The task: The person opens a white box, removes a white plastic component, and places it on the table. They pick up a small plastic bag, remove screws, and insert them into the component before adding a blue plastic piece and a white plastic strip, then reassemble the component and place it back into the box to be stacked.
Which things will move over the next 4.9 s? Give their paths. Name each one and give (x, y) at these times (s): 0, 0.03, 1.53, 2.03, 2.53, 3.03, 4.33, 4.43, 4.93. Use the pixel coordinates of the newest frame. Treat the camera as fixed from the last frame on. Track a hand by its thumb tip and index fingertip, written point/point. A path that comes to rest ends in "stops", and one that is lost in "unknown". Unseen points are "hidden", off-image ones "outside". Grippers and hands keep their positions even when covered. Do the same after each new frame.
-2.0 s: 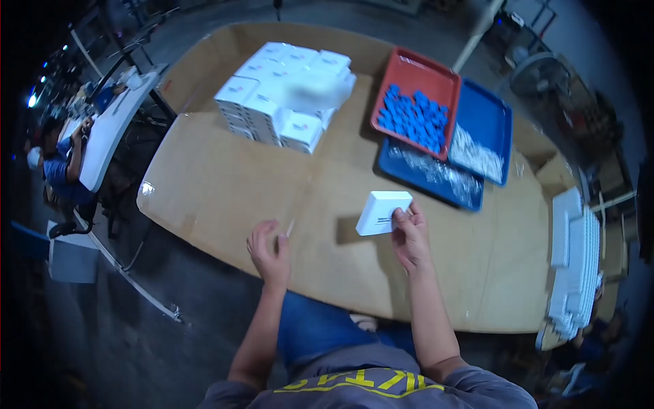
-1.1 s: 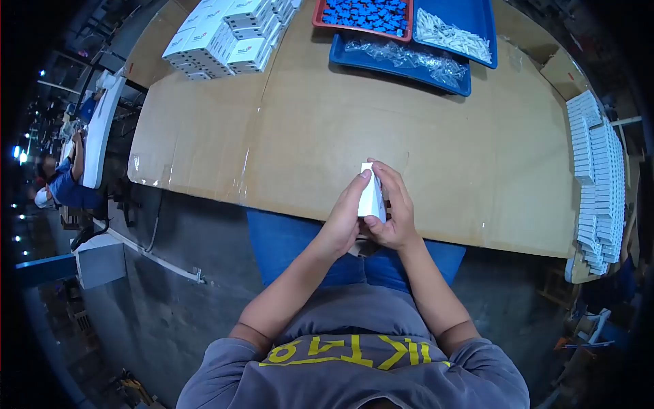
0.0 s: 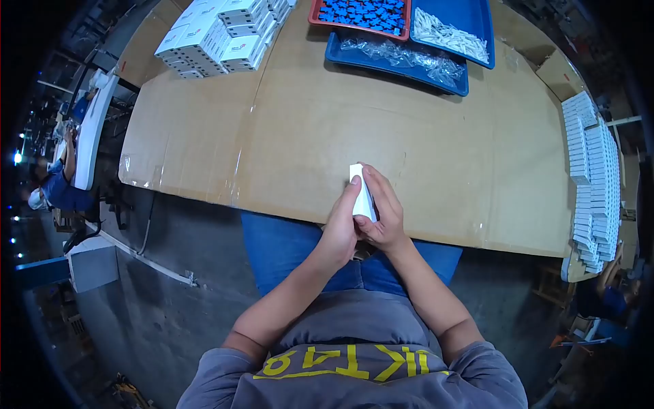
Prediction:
white plastic box base: (359, 190) (360, 190) (349, 184) (338, 179) (335, 183) (336, 184) (343, 192) (340, 191) (334, 195)
white plastic box cover: (368, 198) (369, 199) (357, 189) (347, 183) (345, 189) (346, 190) (351, 190) (348, 191) (343, 193)
left hand: (352, 179)/(371, 181) (353, 180)/(372, 181) (348, 177)/(343, 156) (338, 177)/(337, 154) (334, 184)/(336, 159) (335, 188)/(337, 161) (357, 211)/(333, 154) (352, 211)/(331, 155) (330, 220)/(331, 171)
right hand: (352, 217)/(365, 170) (353, 217)/(366, 170) (361, 197)/(358, 168) (347, 207)/(349, 176) (348, 209)/(349, 178) (349, 211)/(349, 178) (354, 201)/(353, 176) (349, 207)/(351, 175) (337, 213)/(343, 179)

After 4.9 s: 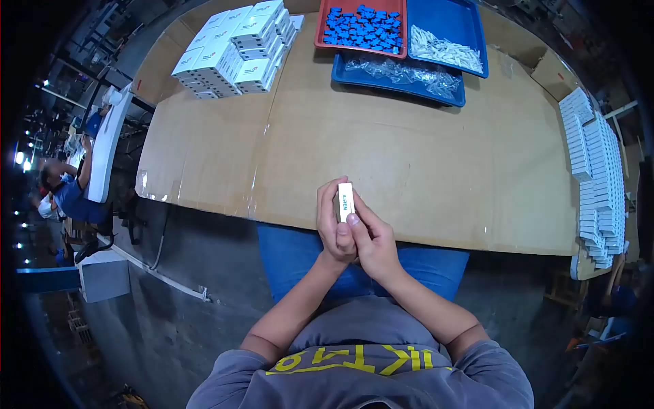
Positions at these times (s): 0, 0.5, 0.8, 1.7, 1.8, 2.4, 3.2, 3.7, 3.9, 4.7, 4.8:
white plastic box base: (344, 202) (343, 214) (348, 200) (368, 207) (369, 208) (381, 204) (350, 192) (351, 195) (351, 196) (369, 200) (371, 198)
white plastic box cover: (353, 200) (354, 208) (357, 199) (381, 216) (381, 217) (391, 203) (361, 197) (361, 195) (362, 195) (381, 195) (380, 194)
left hand: (342, 223)/(341, 181) (335, 227)/(342, 185) (349, 224)/(335, 169) (360, 200)/(385, 199) (361, 201)/(384, 202) (375, 210)/(375, 190) (351, 189)/(359, 183) (355, 194)/(363, 189) (353, 195)/(363, 192) (383, 228)/(358, 166) (381, 217)/(353, 164)
right hand: (348, 218)/(352, 188) (353, 220)/(352, 193) (360, 207)/(355, 188) (365, 244)/(379, 188) (367, 247)/(380, 190) (399, 234)/(387, 179) (367, 218)/(367, 190) (371, 215)/(369, 191) (372, 215)/(368, 192) (384, 195)/(376, 190) (380, 201)/(376, 187)

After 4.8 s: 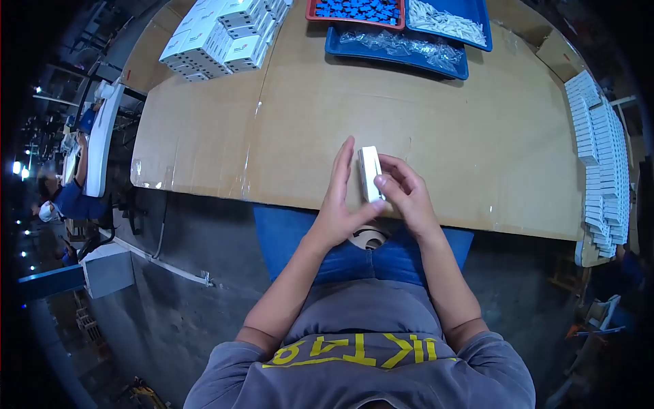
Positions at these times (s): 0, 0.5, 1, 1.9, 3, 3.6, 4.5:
white plastic box base: (369, 174) (349, 167) (349, 175) (345, 185) (353, 180) (367, 175) (348, 172)
white plastic box cover: (378, 170) (357, 169) (360, 174) (354, 179) (366, 189) (378, 170) (357, 170)
left hand: (380, 194)/(348, 138) (344, 171)/(341, 140) (341, 173)/(346, 144) (336, 191)/(344, 156) (347, 166)/(374, 167) (377, 182)/(357, 150) (346, 169)/(358, 166)
right hand: (379, 177)/(374, 162) (357, 197)/(361, 164) (364, 195)/(365, 165) (350, 192)/(352, 168) (355, 210)/(362, 164) (406, 174)/(368, 152) (367, 194)/(364, 169)

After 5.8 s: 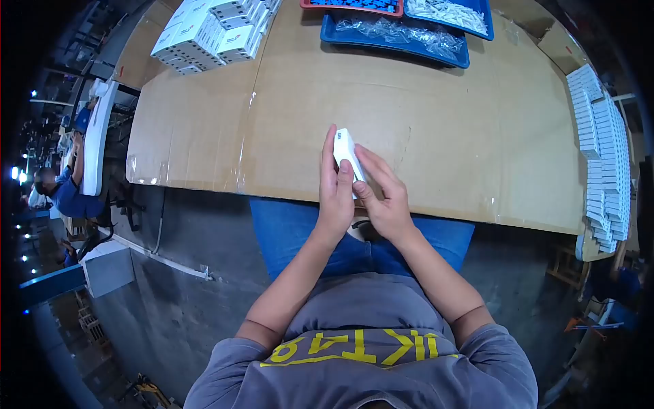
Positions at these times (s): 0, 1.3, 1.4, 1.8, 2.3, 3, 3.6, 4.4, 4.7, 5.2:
white plastic box base: (343, 156) (342, 169) (343, 170) (337, 178) (342, 166) (358, 200) (377, 195) (364, 169) (351, 159) (357, 132)
white plastic box cover: (354, 161) (352, 164) (352, 166) (348, 171) (353, 163) (374, 197) (382, 178) (410, 157) (403, 164) (414, 138)
left hand: (345, 159)/(333, 130) (356, 185)/(330, 137) (349, 186)/(336, 142) (330, 187)/(340, 150) (350, 185)/(327, 136) (345, 170)/(376, 174) (349, 163)/(383, 171) (338, 155)/(354, 138) (336, 173)/(334, 146) (375, 180)/(369, 147)
right hand: (352, 184)/(358, 151) (351, 176)/(353, 155) (347, 178)/(350, 156) (346, 183)/(346, 160) (355, 171)/(349, 155) (361, 221)/(364, 172) (391, 200)/(377, 163) (408, 153)/(417, 128) (401, 186)/(411, 175) (412, 158)/(415, 148)

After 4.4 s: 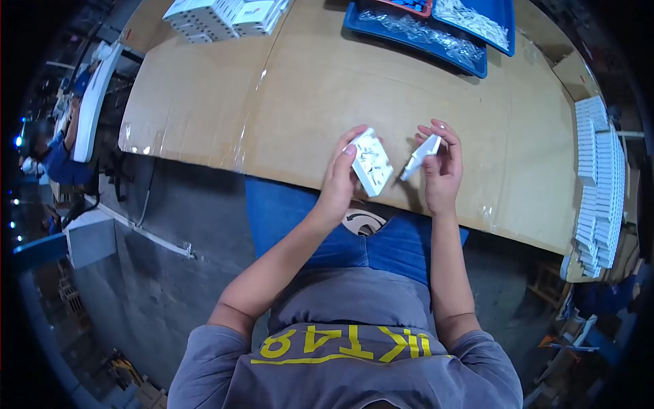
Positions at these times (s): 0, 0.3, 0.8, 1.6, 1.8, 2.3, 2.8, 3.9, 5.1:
white plastic box base: (372, 162) (360, 150) (369, 123) (369, 105) stops
white plastic box cover: (421, 156) (412, 161) (428, 134) (435, 113) stops
small clear plastic bag: hidden hidden hidden hidden hidden (404, 123) (396, 115) (406, 84) (409, 92)
left hand: (351, 144)/(367, 129) (344, 162)/(346, 135) (382, 174)/(380, 141) (381, 160)/(372, 126) (374, 155)/(368, 129) (399, 108)/(399, 106) (376, 87)/(380, 90) (403, 91)/(399, 90) (417, 102)/(413, 75)
right hand: (422, 153)/(433, 129) (406, 184)/(418, 174) (421, 158)/(425, 148) (403, 41)/(419, 43) (407, 38)/(420, 44) (410, 118)/(408, 113) (401, 119)/(395, 118) (416, 85)/(418, 85) (418, 90)/(409, 81)

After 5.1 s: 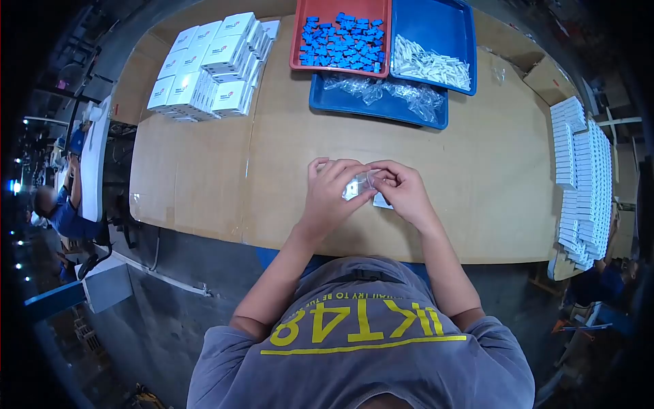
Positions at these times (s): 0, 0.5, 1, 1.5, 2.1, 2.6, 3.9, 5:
small clear plastic bag: (366, 183) (359, 199) (365, 212) (366, 214) (358, 198) (357, 205) (369, 201) (365, 210)
white plastic wall plugs: hidden hidden hidden hidden hidden (417, 57) (375, 185) (365, 204)
left hand: (371, 193)/(366, 171) (361, 186)/(373, 194) (367, 196)/(381, 202) (364, 197)/(382, 211) (357, 179)/(378, 190) (353, 187)/(375, 195) (358, 183)/(379, 192) (360, 186)/(377, 194)
right hand: (374, 177)/(367, 168) (374, 179)/(356, 182) (374, 191)/(362, 199) (422, 63)/(421, 60) (418, 61)/(419, 60) (420, 60)/(422, 57) (383, 187)/(382, 182) (366, 194)/(362, 195)

